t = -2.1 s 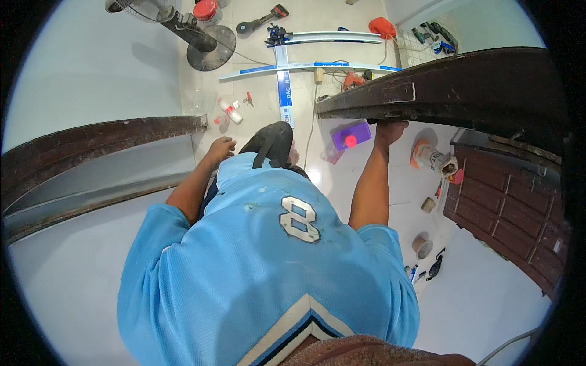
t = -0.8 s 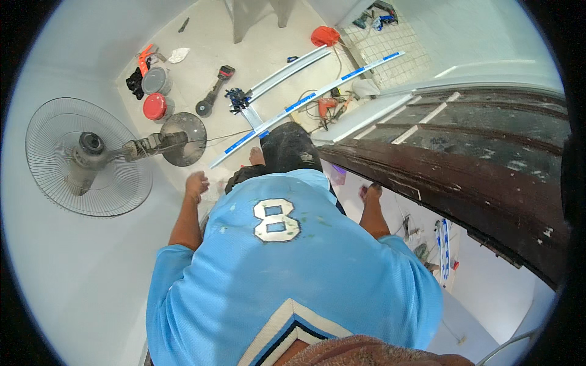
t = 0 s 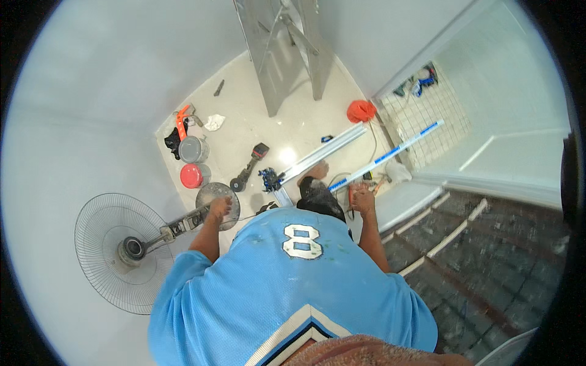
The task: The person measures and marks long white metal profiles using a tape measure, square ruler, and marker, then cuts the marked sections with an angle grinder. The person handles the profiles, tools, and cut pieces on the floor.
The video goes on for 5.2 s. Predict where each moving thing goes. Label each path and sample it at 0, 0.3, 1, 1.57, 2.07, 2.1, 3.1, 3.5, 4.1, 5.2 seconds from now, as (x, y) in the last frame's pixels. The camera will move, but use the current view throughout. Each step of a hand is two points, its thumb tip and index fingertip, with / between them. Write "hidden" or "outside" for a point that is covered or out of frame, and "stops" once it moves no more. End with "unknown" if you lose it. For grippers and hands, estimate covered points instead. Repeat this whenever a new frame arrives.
aluminium stepladder: (282, 41) (282, 41) (269, 3) (245, 11) (226, 9) (227, 10) (214, 16) outside stops
left hand: (229, 197)/(233, 201) (218, 125)/(222, 135) outside outside (216, 3)/(217, 8) (215, 3)/(216, 9) (187, 21)/(194, 29) (262, 85)/(254, 91) (371, 103)/(364, 104) (335, 123)/(329, 126)
right hand: (350, 194)/(353, 198) (342, 109)/(350, 108) outside outside outside outside (354, 69)/(356, 70) (363, 190)/(363, 193) (351, 187)/(348, 188) (368, 188)/(360, 187)

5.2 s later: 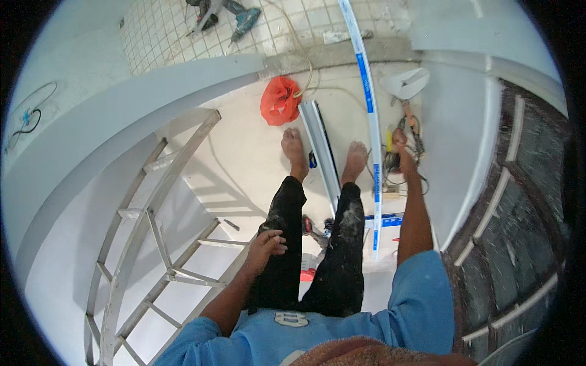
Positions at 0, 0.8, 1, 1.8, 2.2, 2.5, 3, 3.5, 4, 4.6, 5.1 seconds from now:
yellow tape measure: (391, 142) (118, 265) (89, 195) (393, 266) (376, 318) (366, 260) (385, 179) (395, 172) (389, 176) (390, 137) (377, 110)
long white metal profile: (372, 105) (372, 105) (372, 105) (372, 105) (372, 105) (372, 105) (372, 105) (370, 110) (365, 96) (344, 41) (341, 11)
right hand: (398, 145)/(391, 150) (113, 288)/(98, 239) (148, 213)/(177, 197) (368, 223)/(363, 203) (381, 281)/(374, 287) (365, 244)/(358, 248) (384, 171)/(377, 177) (396, 165)/(389, 170) (390, 168)/(383, 172) (389, 125)/(383, 132) (373, 84)/(364, 90)

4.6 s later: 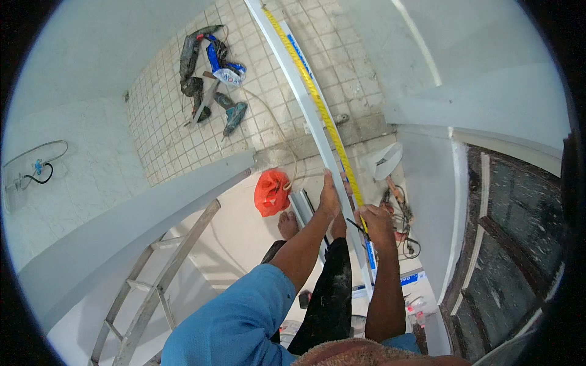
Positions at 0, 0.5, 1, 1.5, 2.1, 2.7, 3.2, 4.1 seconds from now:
yellow tape measure: (364, 221) (345, 204) (343, 201) (343, 203) (344, 203) (353, 226) (355, 307) (346, 357)
long white metal profile: (317, 133) (308, 107) (307, 110) (320, 111) (321, 112) (304, 160) (329, 265) (311, 306)
left hand: (325, 168)/(346, 173) (324, 179)/(344, 177) (329, 185)/(344, 177) (340, 189)/(346, 182) (335, 188)/(345, 181) (291, 157)/(328, 169) (233, 94)/(286, 130) (219, 57)/(233, 71)
right hand: (363, 210)/(359, 216) (338, 182)/(331, 188) (337, 179)/(330, 186) (336, 178)/(328, 187) (339, 177)/(330, 185) (347, 225)/(363, 214) (353, 306)/(361, 295) (341, 355)/(340, 358)

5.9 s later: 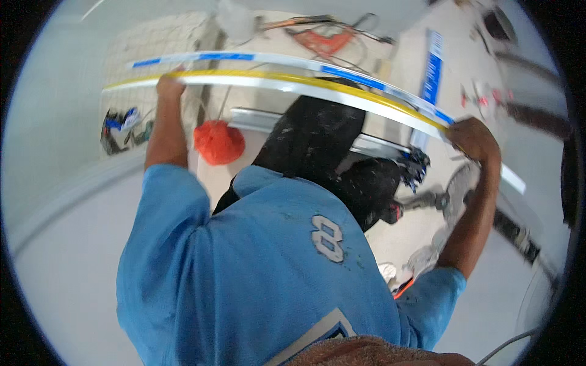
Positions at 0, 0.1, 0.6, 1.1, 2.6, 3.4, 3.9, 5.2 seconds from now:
yellow tape measure: (455, 135) (452, 138) (438, 129) (458, 141) (441, 95) (413, 95) hidden (408, 102)
long white metal profile: (316, 91) (327, 95) (351, 101) (313, 77) (306, 61) (259, 65) (261, 58) (253, 66)
crumpled blue and white plastic film: (122, 120) (122, 120) (122, 120) (122, 120) (122, 120) (122, 120) (119, 103) (138, 80)
left hand: (182, 76)/(181, 70) (182, 69)/(182, 64) (191, 69)/(196, 64) (213, 58)/(210, 56) (292, 95)/(276, 108) (170, 110)/(165, 112) (143, 79)/(139, 84) (140, 130)/(142, 133)
right hand: (452, 141)/(460, 144) (447, 139)/(457, 143) (438, 129)/(441, 127) (444, 137)/(449, 136) (426, 91)/(436, 100) (404, 97)/(412, 101) (413, 111)/(419, 118) (362, 90)/(369, 99)

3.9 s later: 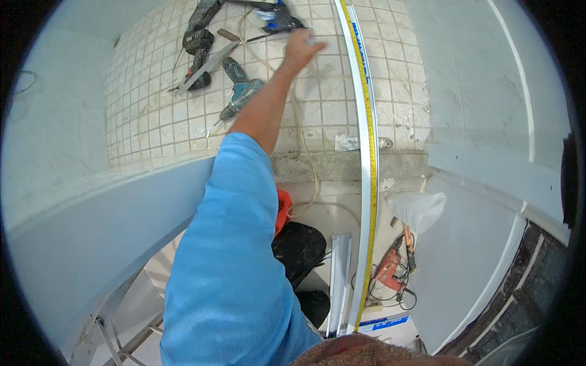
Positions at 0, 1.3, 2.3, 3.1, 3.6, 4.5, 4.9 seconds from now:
yellow tape measure: hidden (358, 341) (365, 323) (351, 334) (335, 346) (319, 353) (315, 338)
long white metal profile: (365, 165) (357, 176) (370, 256) (357, 263) (338, 300) (321, 300) (320, 279)
metal square ruler: (214, 59) (233, 49) (337, 208) (343, 222) stops
crumpled blue and white plastic film: (277, 18) (320, 49) stops
left hand: (321, 46)/(311, 37) (238, 51)/(235, 53) (333, 193)/(330, 188) (360, 260)/(355, 251) (364, 249)/(356, 255) (353, 169)/(345, 185) (347, 161)/(342, 157)
right hand: (355, 327)/(351, 332) (358, 304)/(352, 309) (365, 318)/(365, 321) (349, 329)/(350, 332) (334, 342)/(332, 344) (316, 350)/(313, 355) (316, 338)/(317, 338)

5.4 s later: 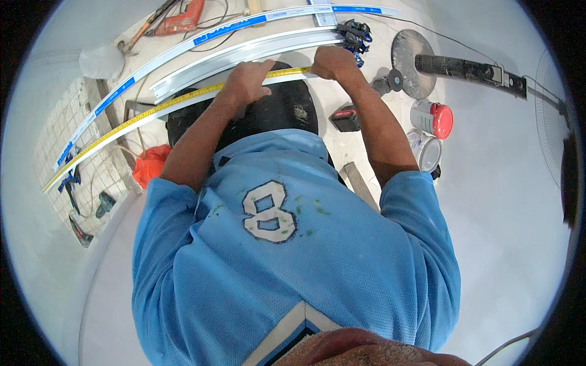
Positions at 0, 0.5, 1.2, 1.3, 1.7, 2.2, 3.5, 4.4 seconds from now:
yellow tape measure: (320, 67) (356, 68) (351, 68) (351, 68) (349, 67) (347, 67) (345, 60) (356, 83)
long white metal profile: (203, 97) (207, 97) (207, 96) (207, 95) (199, 94) (185, 99) (182, 109) (202, 106)
left hand: (268, 90)/(269, 66) (260, 90)/(262, 75) (328, 75)/(321, 69) (327, 76)/(321, 70) (323, 74)/(319, 71) (316, 72)/(314, 69) (330, 85)/(325, 80) (333, 95)/(331, 85)
right hand: (316, 67)/(323, 63) (347, 70)/(357, 71) (349, 70)/(350, 68) (349, 71)/(350, 69) (348, 69)/(348, 65) (346, 69)/(347, 66) (336, 70)/(333, 68) (342, 82)/(337, 81)

